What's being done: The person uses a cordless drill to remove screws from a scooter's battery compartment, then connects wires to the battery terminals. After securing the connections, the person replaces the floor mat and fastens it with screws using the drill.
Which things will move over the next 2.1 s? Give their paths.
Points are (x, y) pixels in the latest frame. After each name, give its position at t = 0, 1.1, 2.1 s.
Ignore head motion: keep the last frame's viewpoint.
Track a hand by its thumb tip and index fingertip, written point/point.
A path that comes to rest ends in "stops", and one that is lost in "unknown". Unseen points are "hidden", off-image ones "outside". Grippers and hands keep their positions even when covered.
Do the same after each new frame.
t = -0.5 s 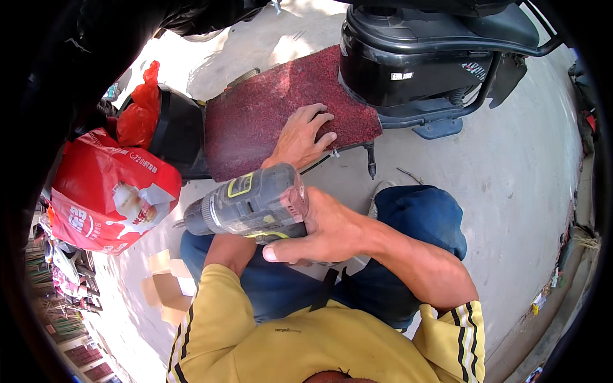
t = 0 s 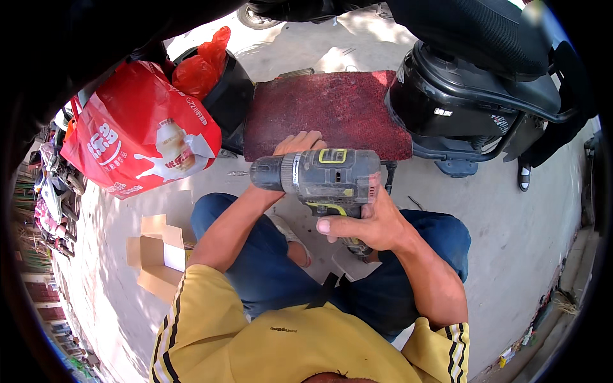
grey and green cordless drill: (324, 176) (489, 187) (378, 200)
left hand: (319, 168)/(317, 153) (360, 213)/(365, 197) (313, 267)/(315, 263)
right hand: (323, 224)/(317, 193) (463, 168)/(479, 155) (371, 208)/(367, 207)

